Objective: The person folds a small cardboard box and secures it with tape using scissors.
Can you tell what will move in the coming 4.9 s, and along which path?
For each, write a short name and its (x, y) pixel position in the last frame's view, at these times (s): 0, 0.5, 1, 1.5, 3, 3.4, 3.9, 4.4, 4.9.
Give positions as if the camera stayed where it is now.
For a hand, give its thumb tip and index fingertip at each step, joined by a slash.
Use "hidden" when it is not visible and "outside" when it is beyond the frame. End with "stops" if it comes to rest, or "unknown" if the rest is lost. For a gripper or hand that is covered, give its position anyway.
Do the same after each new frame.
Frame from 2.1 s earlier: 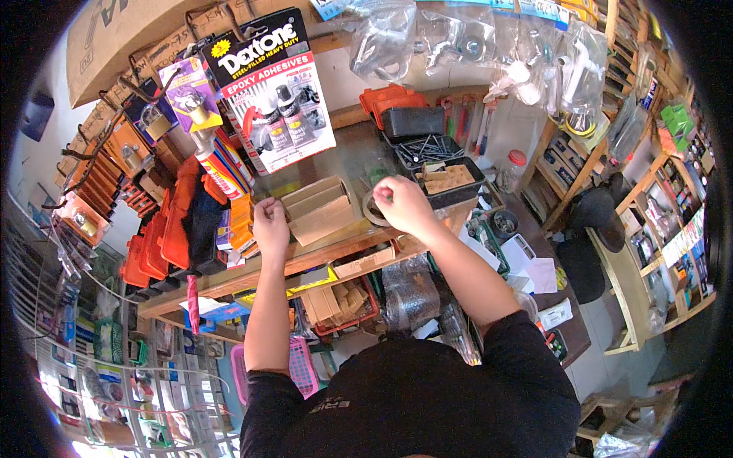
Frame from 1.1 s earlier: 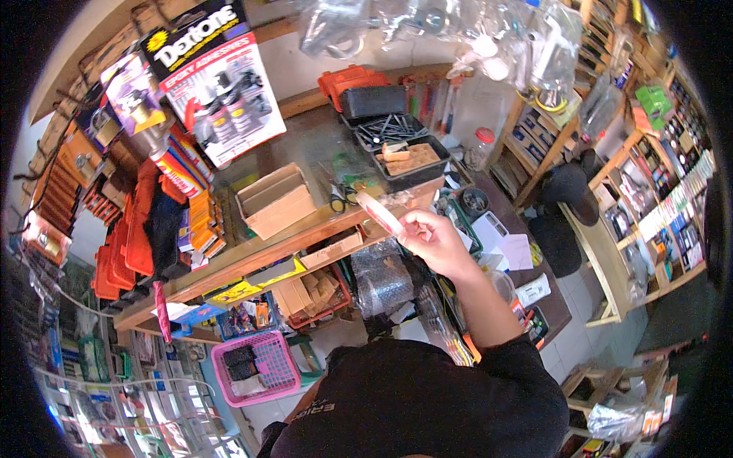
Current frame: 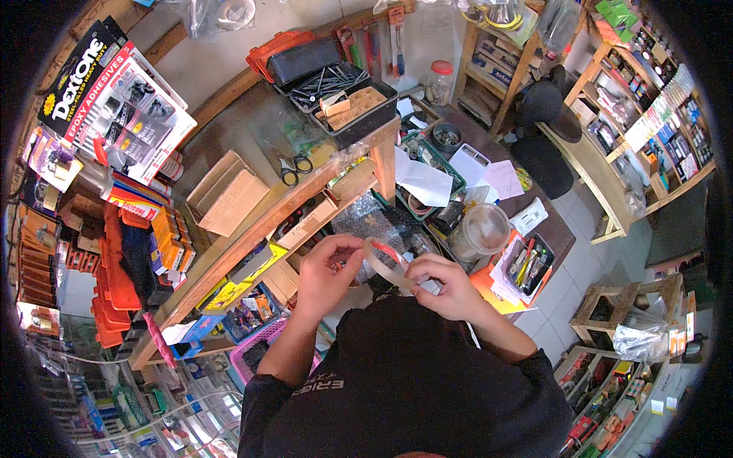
roll of clear tape: (389, 263) (383, 286) (329, 329) (298, 343) (294, 339) (302, 334) (315, 335) (314, 352) (318, 360)
black-handled scissors: (291, 166) (291, 166) (291, 166) (291, 166) (307, 172) (370, 254) (340, 309) (354, 336) (400, 338)
left hand: (361, 255)/(359, 244) (357, 269)/(356, 265) (319, 308)/(321, 304) (284, 294)/(286, 294) (270, 280)/(275, 283) (286, 274)/(291, 279) (302, 272)/(305, 277) (308, 295)/(308, 296) (316, 306)/(315, 304)
right hand: (414, 290)/(410, 278) (405, 314)/(401, 300) (329, 341)/(342, 341) (305, 371)/(311, 365) (324, 184)/(334, 180) (379, 302)/(367, 262) (322, 347)/(332, 307) (356, 367)/(347, 324) (441, 373)/(401, 331)

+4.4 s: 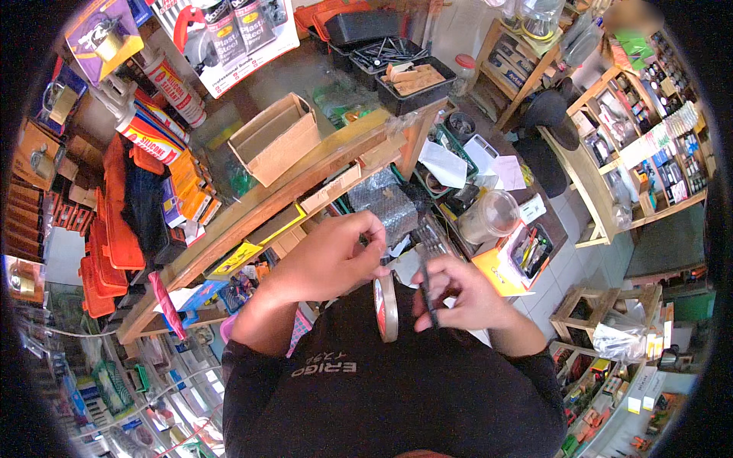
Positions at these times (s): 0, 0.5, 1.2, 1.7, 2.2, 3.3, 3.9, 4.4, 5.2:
roll of clear tape: (385, 307) (388, 317) (393, 327) (398, 334) (402, 338) (398, 322) (385, 308) (375, 289) (352, 274)
black-handled scissors: (426, 289) (464, 292) (443, 293) (447, 293) (446, 298) (441, 291) (436, 298) (451, 264) (428, 259)
left hand: (385, 245)/(378, 248) (393, 257)/(386, 257) (402, 262)/(396, 263) (409, 267)/(401, 270) (409, 271)/(402, 274) (400, 259)/(394, 262) (390, 251)/(385, 255) (373, 239)/(372, 242) (343, 227)/(344, 230)
right hand: (419, 324)/(414, 278) (496, 325)/(457, 288) (479, 321)/(440, 295) (488, 325)/(442, 293) (479, 326)/(444, 302) (475, 318)/(446, 294) (474, 326)/(444, 294) (495, 301)/(454, 263) (470, 277)/(431, 249)

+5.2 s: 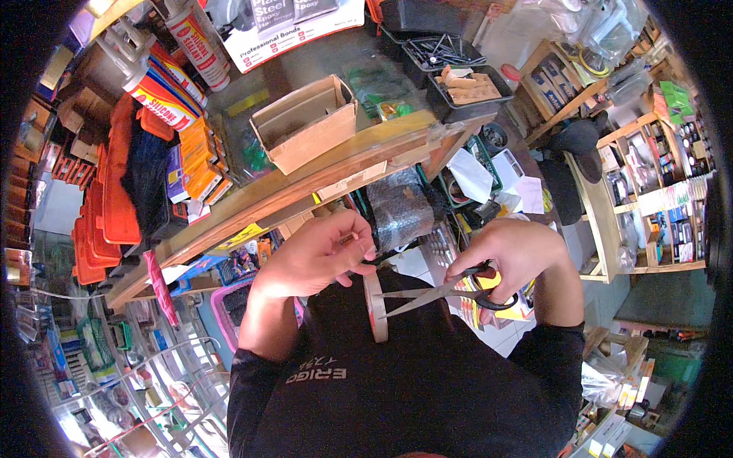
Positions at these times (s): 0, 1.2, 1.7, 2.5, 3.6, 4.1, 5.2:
roll of clear tape: (376, 307) (340, 317) (342, 309) (394, 120) (402, 110) stops
black-handled scissors: (450, 292) (372, 106) (389, 114) (389, 114) (389, 114) (389, 114) hidden
strip of clear tape: hidden hidden hidden (300, 257) (372, 249) (399, 232) (343, 106)
left hand: (368, 243)/(368, 244) (306, 255)/(308, 258) (302, 261)/(307, 263) (277, 252)/(291, 247) (361, 274)/(366, 260) (331, 139)/(314, 82) (287, 149)/(279, 135)
right hand: (486, 317)/(454, 279) (378, 126)/(395, 112) (374, 311)/(369, 297) (412, 143)/(415, 138) (374, 249)/(369, 254) (399, 223)/(396, 230) (338, 103)/(338, 103)

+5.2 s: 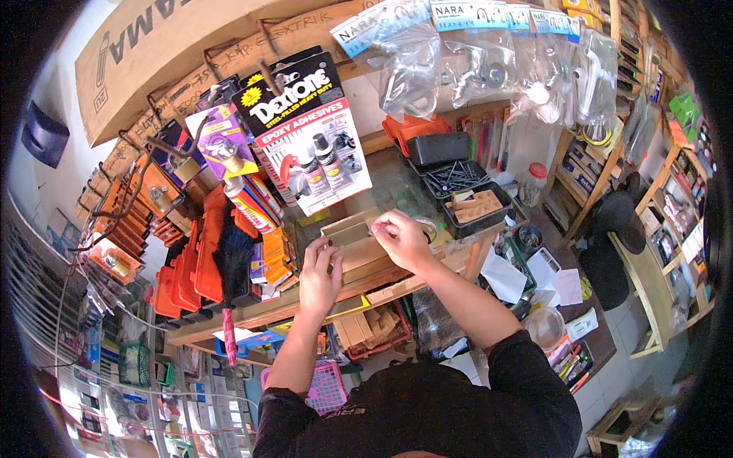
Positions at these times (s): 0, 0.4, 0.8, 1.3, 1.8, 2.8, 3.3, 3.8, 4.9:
small cardboard box: (354, 240) (356, 241) (356, 241) (359, 244) (349, 236) (361, 254) (360, 259) stops
strip of clear tape: (378, 231) (379, 232) (378, 228) (393, 227) (394, 239) (372, 245) (366, 248) (399, 239) (357, 263)
left hand: (339, 260)/(334, 250) (341, 261)/(333, 246) (344, 252)/(337, 235) (341, 243)/(345, 231) (342, 244)/(335, 227) (358, 270)/(349, 266) (336, 261)/(317, 254) (340, 255)/(329, 252) (335, 257)/(335, 258)
right hand: (374, 229)/(375, 229) (378, 226)/(379, 226) (379, 224)/(379, 225) (398, 221)/(396, 220) (400, 236)/(400, 236) (380, 231)/(381, 230) (375, 230)/(376, 232) (412, 227)/(410, 227) (372, 262)/(376, 258)

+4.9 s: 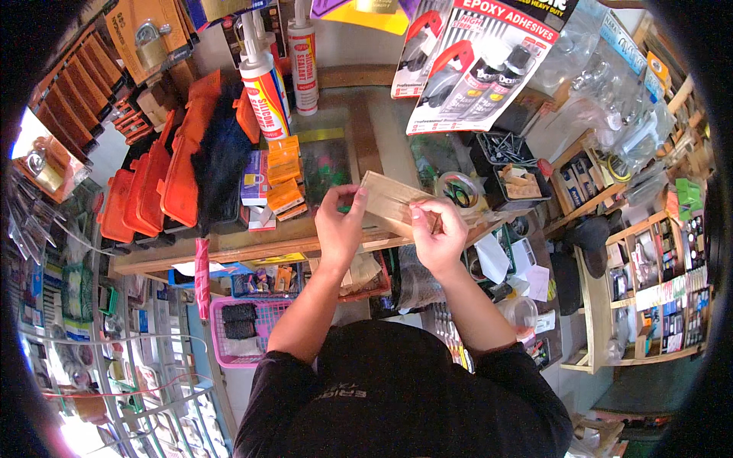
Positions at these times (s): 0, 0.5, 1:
strip of clear tape: (395, 206) (386, 199) (383, 197)

